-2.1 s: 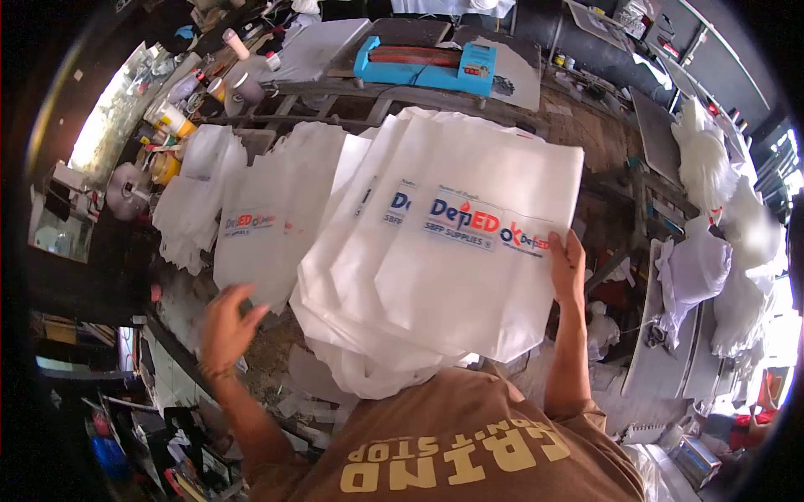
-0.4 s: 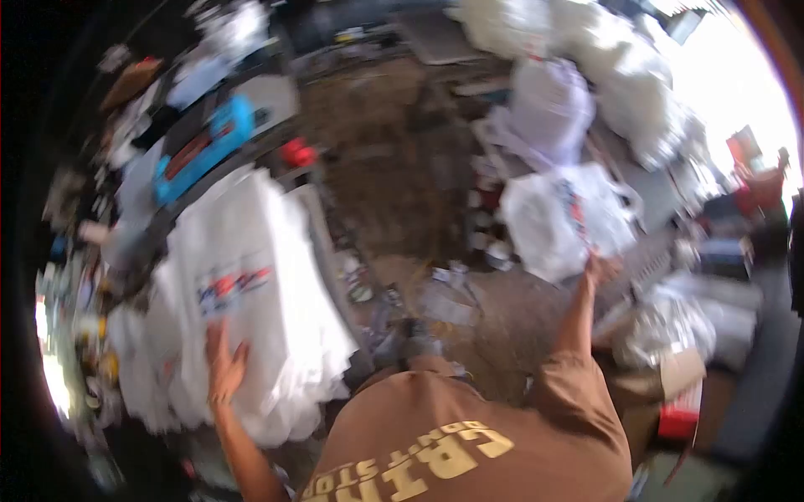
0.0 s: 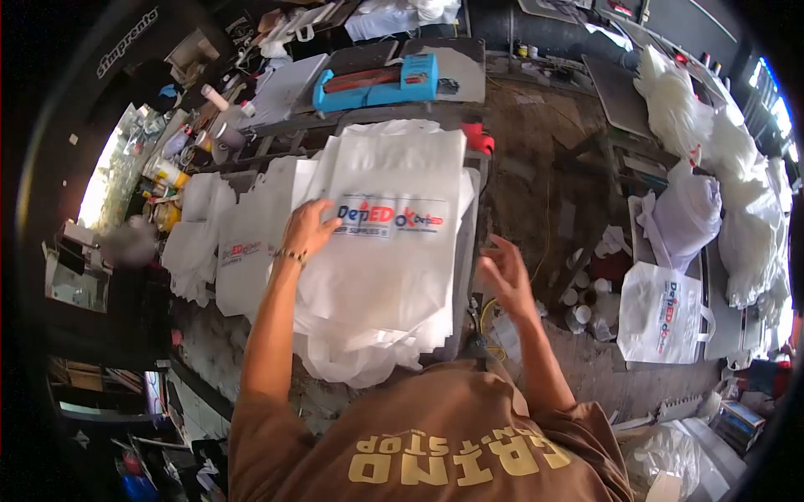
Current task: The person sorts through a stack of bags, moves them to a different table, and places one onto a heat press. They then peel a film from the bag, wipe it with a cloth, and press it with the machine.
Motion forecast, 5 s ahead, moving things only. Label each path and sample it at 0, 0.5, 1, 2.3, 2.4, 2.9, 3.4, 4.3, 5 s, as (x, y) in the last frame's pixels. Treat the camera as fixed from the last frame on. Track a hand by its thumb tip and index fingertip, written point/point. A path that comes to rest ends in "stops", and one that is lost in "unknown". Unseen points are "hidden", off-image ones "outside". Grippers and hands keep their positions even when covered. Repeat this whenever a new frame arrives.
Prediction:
white printed tote bag: (387, 238) (403, 238) (404, 244) (397, 243) (397, 241) (393, 239) (394, 236) (383, 234) (664, 261)
translucent transfer film: (389, 217) (393, 223) (393, 226) (396, 228) (396, 227) (396, 222) (386, 232) (326, 257) (254, 290)
left hand: (341, 222)/(331, 200) (350, 220)/(351, 194) (353, 223)/(348, 196) (357, 231)/(359, 199) (361, 229)/(366, 198) (437, 213)/(448, 204) (378, 254)/(383, 252) (305, 309)/(299, 307) (220, 315)/(221, 307)
right hand: (486, 258)/(494, 239) (431, 259)/(443, 233) (430, 269)/(444, 243) (444, 242)/(454, 221) (449, 232)/(459, 213) (455, 224)/(469, 203) (459, 229)/(459, 215) (451, 226)/(456, 212) (683, 294)/(698, 301)

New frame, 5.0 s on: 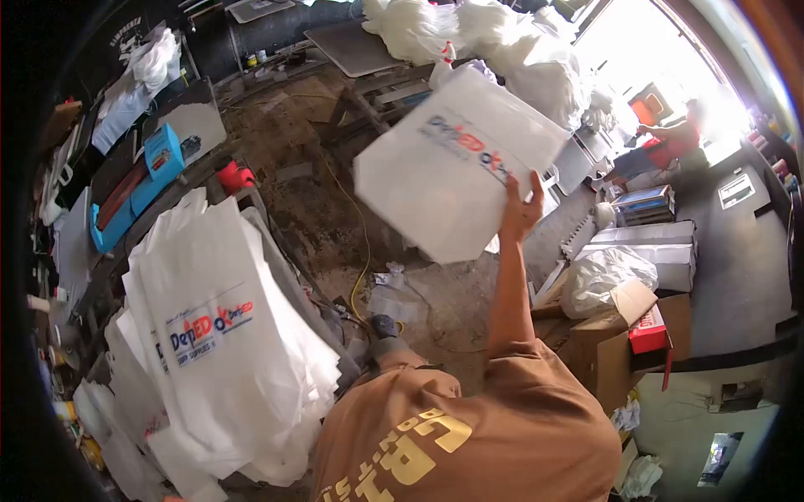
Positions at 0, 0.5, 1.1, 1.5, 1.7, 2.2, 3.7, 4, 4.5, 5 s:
white printed tote bag: (459, 163) (469, 182) (478, 200) (478, 200) (478, 200) (478, 200) (478, 200) hidden hidden hidden
white printed tote bag: (214, 333) (214, 333) (218, 331) (221, 332) (221, 334) (220, 330) (524, 175) (505, 182) (494, 193) (488, 198)
white printed tote bag: (156, 351) (156, 351) (156, 351) (156, 351) (156, 351) (156, 351) (156, 351) (156, 351) (156, 351) (229, 324)
translucent transfer film: (210, 329) (210, 329) (212, 321) (216, 321) (214, 322) (225, 338) hidden hidden hidden hidden

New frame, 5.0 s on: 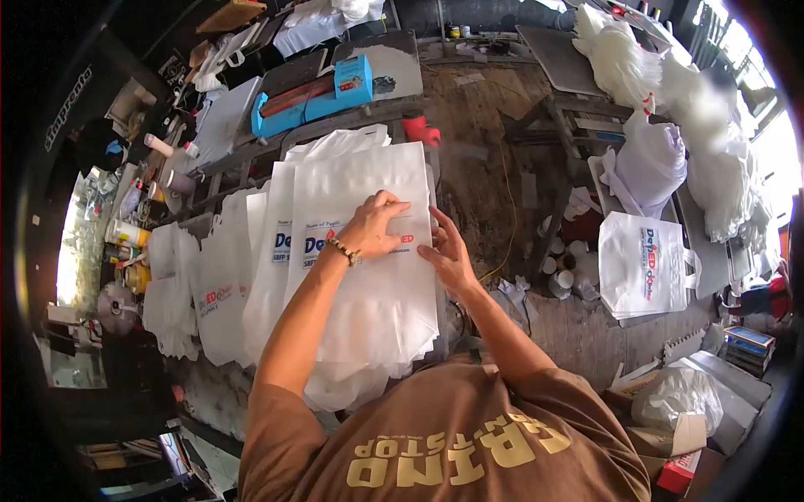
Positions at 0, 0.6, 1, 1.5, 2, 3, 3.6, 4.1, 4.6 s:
white printed tote bag: (364, 254) (364, 257) (361, 257) (503, 219) (653, 265) (639, 264) stops
white printed tote bag: (276, 248) (276, 248) (276, 248) (276, 248) (276, 248) (335, 250) (335, 252) (336, 256) (591, 204)
translucent transfer film: (359, 241) (369, 240) (339, 270) hidden hidden hidden hidden hidden hidden
translucent transfer film: hidden hidden hidden (329, 242) (329, 242) (329, 242) (334, 239) (275, 299) hidden
left hand: (398, 233)/(406, 202) (379, 251)/(379, 247) (331, 321)/(327, 321) (290, 415)/(290, 411) (292, 349)/(296, 337) (376, 232)/(376, 198) (330, 260)/(330, 260) (275, 357)/(272, 356) (280, 320)/(269, 302)
right hand: (417, 246)/(430, 205) (420, 246)/(420, 217) (412, 248)/(421, 214) (547, 244)/(573, 201) (653, 289)/(668, 297) (389, 261)/(395, 223) (394, 257)/(392, 231) (387, 242)/(385, 211) (618, 257)/(645, 226)

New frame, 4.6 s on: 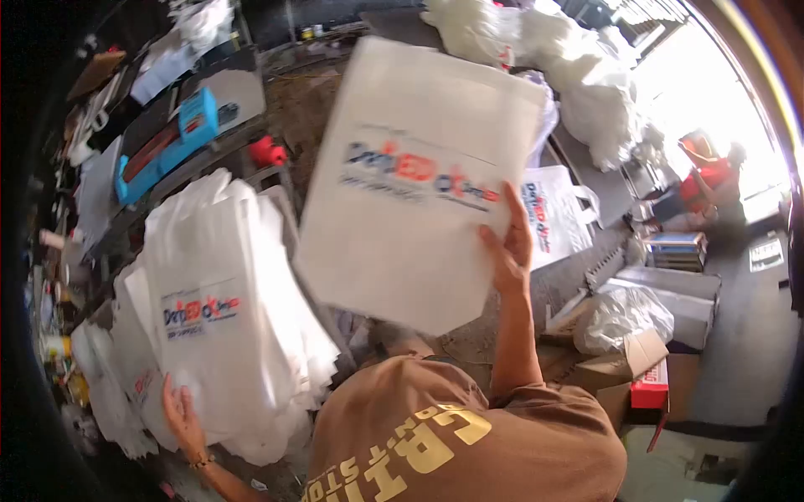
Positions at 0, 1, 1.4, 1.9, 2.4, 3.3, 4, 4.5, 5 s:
white printed tote bag: (417, 188) (536, 217) (547, 226) (548, 229) (566, 193) stops
white printed tote bag: (207, 314) (207, 314) (207, 314) (207, 314) (207, 314) (301, 256) (299, 241) (299, 235) (291, 233)
translucent transfer film: (201, 310) (201, 310) (201, 310) (201, 310) (201, 310) (286, 222) (274, 199) (283, 210) (275, 291)
left hand: (188, 391)/(174, 377) (202, 370)/(186, 360) (179, 299)/(169, 282) (188, 249)/(181, 229) (260, 271)/(224, 297) (271, 265)/(232, 234) (307, 174)/(297, 152) (298, 229)/(298, 227) (310, 338)/(309, 340)
right hand: (477, 229)/(502, 187) (538, 248)/(560, 250) (546, 259)/(562, 264) (551, 264)/(568, 265) (459, 168)/(456, 164) (352, 211)/(328, 188) (331, 183)/(303, 160) (327, 177)/(305, 154) (303, 178)/(285, 158)

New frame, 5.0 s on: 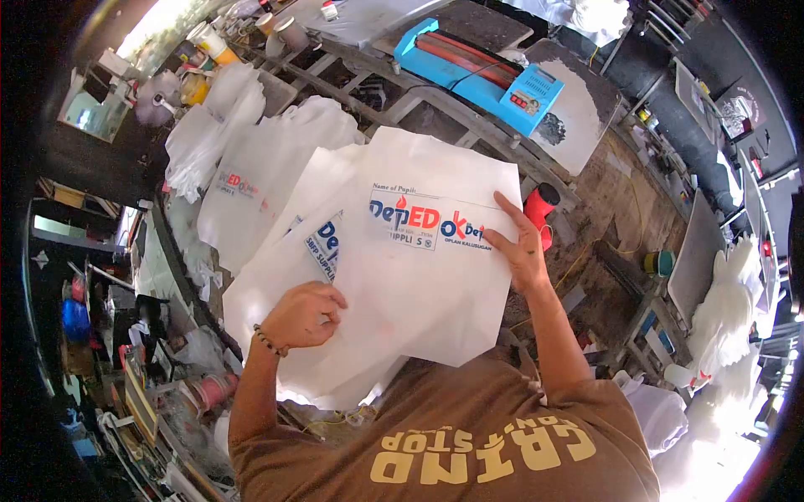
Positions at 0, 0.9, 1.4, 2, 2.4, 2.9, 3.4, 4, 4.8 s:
white printed tote bag: (430, 241) (628, 387) (569, 376) (567, 385) (586, 381) stops
white printed tote bag: (308, 257) (308, 257) (308, 257) (308, 257) (308, 257) (344, 156) (340, 155) (342, 139) (341, 140)
translucent transfer film: (364, 257) (390, 166) (403, 126) (457, 234) hidden hidden hidden hidden hidden
translucent transfer film: hidden hidden hidden (337, 115) (337, 115) (337, 115) (331, 104) (325, 87) (327, 92)
left hand: (333, 316)/(331, 316) (299, 216)/(303, 209) (409, 126)/(418, 125) (423, 239)/(429, 235) (410, 203)/(410, 191) (365, 157)/(346, 140) (324, 146)/(331, 114) (320, 147)/(326, 122) (321, 153)/(327, 131)
right hand: (485, 229)/(496, 193) (606, 421)/(666, 413) (541, 424)/(564, 444) (555, 399)/(582, 415) (580, 394)/(600, 408) (589, 377)/(606, 393) (388, 194)/(414, 170) (394, 202)/(409, 169) (395, 209)/(409, 169)

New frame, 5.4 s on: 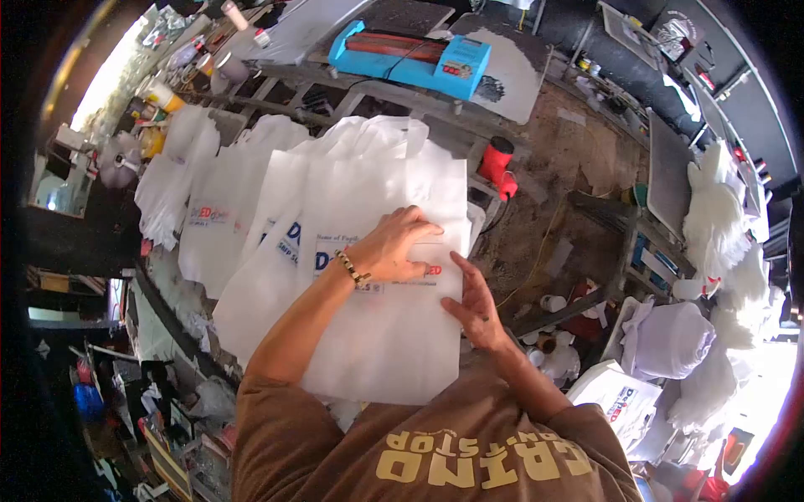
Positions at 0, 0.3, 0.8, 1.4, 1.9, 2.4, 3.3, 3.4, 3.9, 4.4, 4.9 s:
white printed tote bag: (387, 279) (400, 280) (405, 279) (502, 264) (635, 424) (591, 422) (596, 436) stops
white printed tote bag: (283, 257) (283, 257) (283, 257) (283, 257) (283, 257) (283, 257) (369, 331) (370, 329) (378, 338) (368, 340) (437, 403)
translucent transfer film: (379, 264) (433, 269) (400, 284) (405, 352) (543, 373) (397, 443) hidden hidden hidden hidden hidden
translucent transfer film: hidden hidden (322, 270) (322, 270) (322, 270) (322, 270) (370, 292) (370, 292) (378, 301) (355, 321) (315, 397)
left hand: (428, 262)/(437, 232) (431, 257)/(430, 253) (378, 333)/(376, 335) (342, 382)/(340, 375) (397, 346)/(402, 338) (294, 410)/(295, 401) (392, 344)/(370, 302) (402, 322)/(400, 282) (412, 311)/(414, 311) (329, 388)/(328, 390) (282, 453)/(279, 447)
right hand: (443, 303)/(451, 252) (454, 309)/(465, 256) (459, 286)/(475, 245) (537, 297)/(564, 249) (611, 452)/(627, 464) (577, 442)/(588, 455) (427, 359)/(433, 327) (433, 355)/(437, 320) (437, 355)/(449, 313) (423, 357)/(438, 321) (497, 411)/(530, 385)

